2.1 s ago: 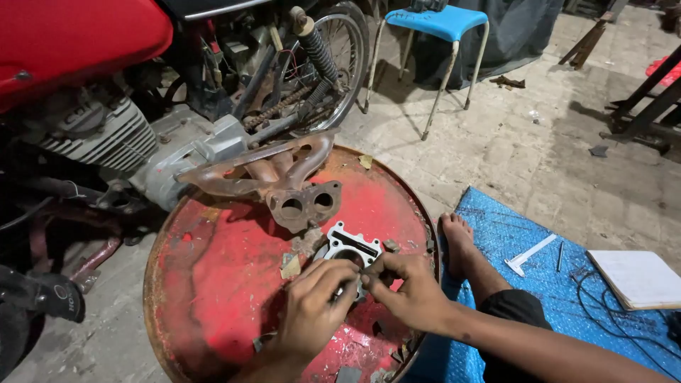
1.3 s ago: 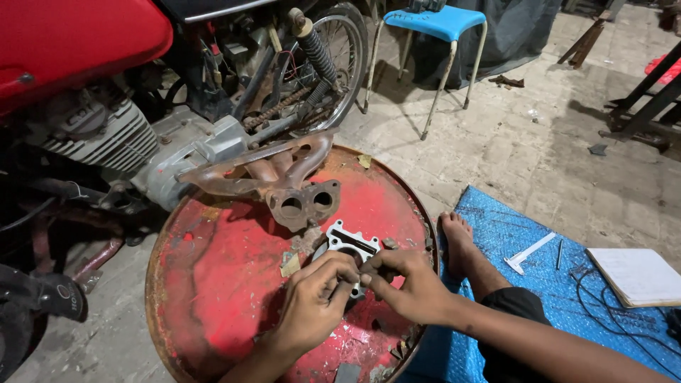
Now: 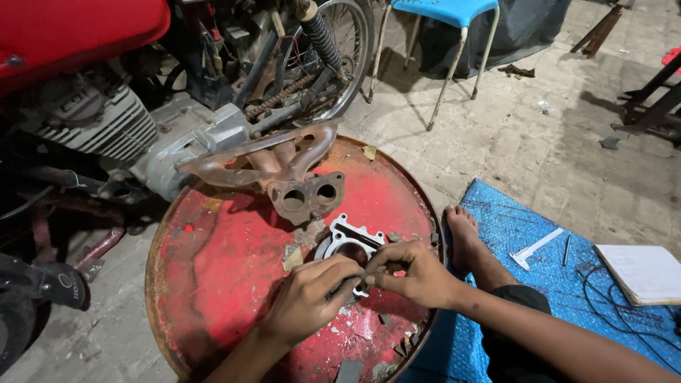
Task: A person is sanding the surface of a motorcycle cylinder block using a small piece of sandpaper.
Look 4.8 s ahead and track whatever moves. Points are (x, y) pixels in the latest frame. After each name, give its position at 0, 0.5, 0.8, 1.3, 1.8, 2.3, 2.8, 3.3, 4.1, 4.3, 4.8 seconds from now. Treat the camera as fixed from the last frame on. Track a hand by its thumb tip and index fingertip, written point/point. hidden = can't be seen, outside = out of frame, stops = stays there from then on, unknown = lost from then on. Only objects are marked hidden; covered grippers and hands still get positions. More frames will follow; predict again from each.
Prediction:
small folded piece of sandpaper: (365, 276) (364, 279) (361, 270) (374, 264) (380, 268) (369, 269) (368, 267) (367, 269) stops
left hand: (359, 278)/(362, 276) (359, 280)/(361, 282) (356, 272)/(357, 263) (354, 299)/(346, 265) (357, 303)/(352, 262) (368, 294)/(342, 274) (368, 297)/(340, 277) (366, 298)/(339, 279) (365, 298)/(339, 278) (366, 298)/(338, 277) (369, 297)/(342, 273)
right hand: (365, 281)/(364, 280) (361, 286)/(366, 282) (362, 275)/(362, 273) (382, 268)/(374, 265) (388, 266)/(379, 266) (369, 267)/(370, 264) (370, 267)/(369, 267) (374, 264)/(368, 261) (368, 275)/(364, 264) (369, 271)/(363, 266) (366, 278)/(373, 277)

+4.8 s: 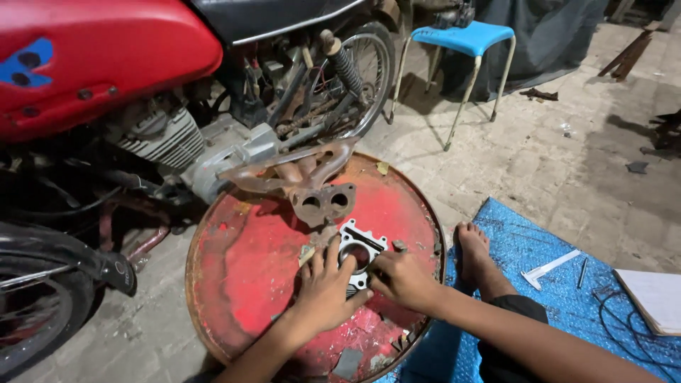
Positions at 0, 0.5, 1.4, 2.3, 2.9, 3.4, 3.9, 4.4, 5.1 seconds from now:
small folded piece of sandpaper: (370, 270) (371, 272) (375, 264) (377, 266) (375, 275) (374, 282) stops
left hand: (373, 291)/(350, 270) (374, 290)/(351, 271) (374, 295)/(353, 273) (366, 309)/(354, 264) (370, 281)/(368, 274) (372, 281)/(369, 281) stops
right hand: (371, 275)/(377, 275) (374, 280)/(384, 277) (376, 274)/(382, 274) (377, 268)/(378, 272) (384, 276)/(375, 277) (375, 286)/(377, 291) (374, 289)/(377, 290) (372, 289)/(378, 291) (377, 286)/(382, 287)

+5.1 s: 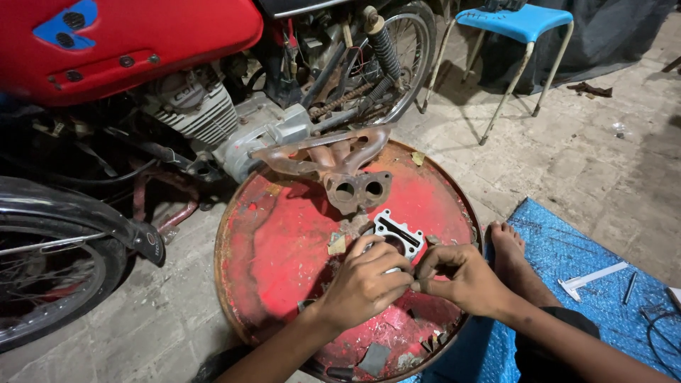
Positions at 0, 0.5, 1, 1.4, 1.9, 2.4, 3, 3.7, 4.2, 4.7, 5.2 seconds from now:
small folded piece of sandpaper: (415, 281) (415, 280) (414, 277) (416, 279) (412, 257) (410, 261) (409, 261) (405, 267) (407, 264) (406, 268) (411, 263)
left hand: (412, 277)/(410, 283) (414, 279)/(414, 283) (416, 279)/(411, 278) (417, 283)/(413, 280) (401, 266)/(405, 262) (402, 303)/(400, 248) (392, 287)/(391, 266) (390, 287)/(389, 267) (391, 288)/(390, 266) (391, 288)/(387, 268) (394, 289)/(381, 264)
right hand: (414, 284)/(419, 286) (412, 286)/(419, 287) (412, 284)/(418, 277) (412, 285)/(419, 282) (417, 263)/(411, 255) (409, 264)/(407, 265) (408, 264)/(409, 264) (405, 272)/(406, 270) (407, 267)/(408, 265) (408, 272)/(406, 271) (413, 264)/(412, 265)

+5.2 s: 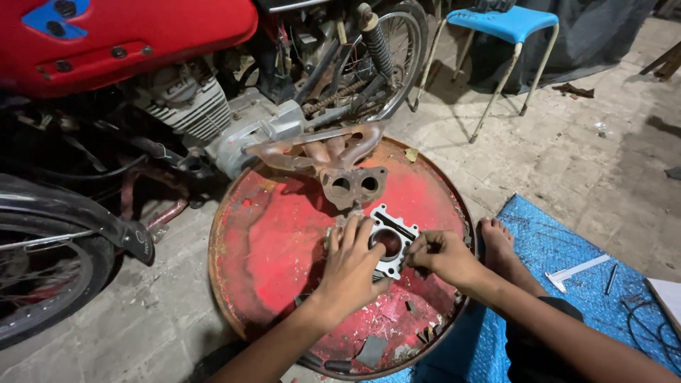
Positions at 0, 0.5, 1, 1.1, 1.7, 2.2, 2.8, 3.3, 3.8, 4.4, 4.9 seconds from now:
small folded piece of sandpaper: (408, 256) (405, 254) (405, 255) (405, 254) (407, 253) (413, 251) (412, 251) (406, 245) (407, 247) (404, 250) (426, 238)
left hand: (391, 282)/(378, 258) (379, 275)/(376, 263) (374, 268)/(381, 259) (376, 265)/(382, 257) (396, 255)/(382, 260) (386, 263)/(383, 262) (394, 271)/(393, 248) (395, 275)/(385, 262) (396, 277)/(386, 261) (397, 277)/(386, 261) (386, 262)/(386, 252)
right hand: (409, 258)/(408, 258) (411, 256)/(408, 255) (410, 256)/(406, 254) (409, 255)/(407, 255) (412, 255)/(408, 254) (415, 254)/(413, 255) (415, 253)/(412, 252) (406, 247)/(401, 243) (405, 252)/(405, 252) (405, 257)/(405, 257) (426, 242)/(423, 244)

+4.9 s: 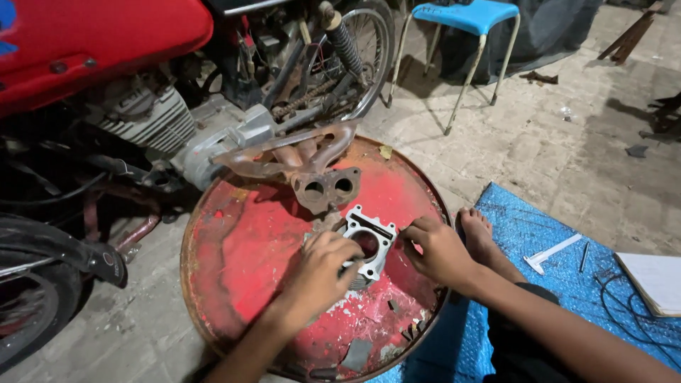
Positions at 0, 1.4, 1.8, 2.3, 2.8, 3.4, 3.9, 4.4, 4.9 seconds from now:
small folded piece of sandpaper: (402, 237) (388, 269) (386, 263) (388, 267) (384, 269) (380, 257) (384, 259) stops
left hand: (362, 266)/(362, 255) (391, 273)/(384, 259) (383, 264)/(379, 265) (387, 273)/(383, 266) (380, 273)/(379, 266) (376, 261)/(376, 255) (376, 259)/(379, 256) (373, 269)/(385, 273) (373, 269)/(379, 270)
right hand: (403, 241)/(400, 244) (391, 276)/(389, 279) (385, 273)/(386, 271) (392, 272)/(396, 274) (382, 276)/(381, 269) (385, 262)/(382, 261) (390, 266)/(381, 271) (385, 255)/(388, 268) (385, 263)/(384, 270)

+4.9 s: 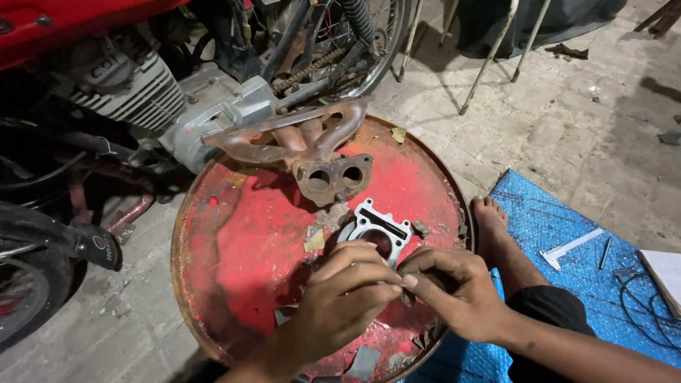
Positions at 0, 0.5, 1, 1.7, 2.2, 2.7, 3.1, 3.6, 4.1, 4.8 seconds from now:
small folded piece of sandpaper: (404, 280) (399, 279) (402, 276) (398, 273) (393, 278) (397, 248) (392, 258) (402, 249) (396, 261) (398, 252)
left hand: (393, 292)/(399, 293) (397, 282)/(396, 267) (396, 281)/(394, 283) (391, 279)/(393, 276) (391, 279)/(387, 282) (390, 293)/(377, 236) (385, 290)/(374, 237) (382, 288)/(372, 251) (382, 287)/(370, 258) (384, 286)/(369, 260)
right hand: (404, 277)/(402, 283) (402, 283)/(399, 287) (403, 277)/(402, 285) (400, 280)/(395, 268) (398, 280)/(395, 281) (408, 251)/(395, 252) (403, 267)/(392, 259) (409, 252)/(402, 250) (405, 273)/(394, 263) (408, 255)/(396, 255)

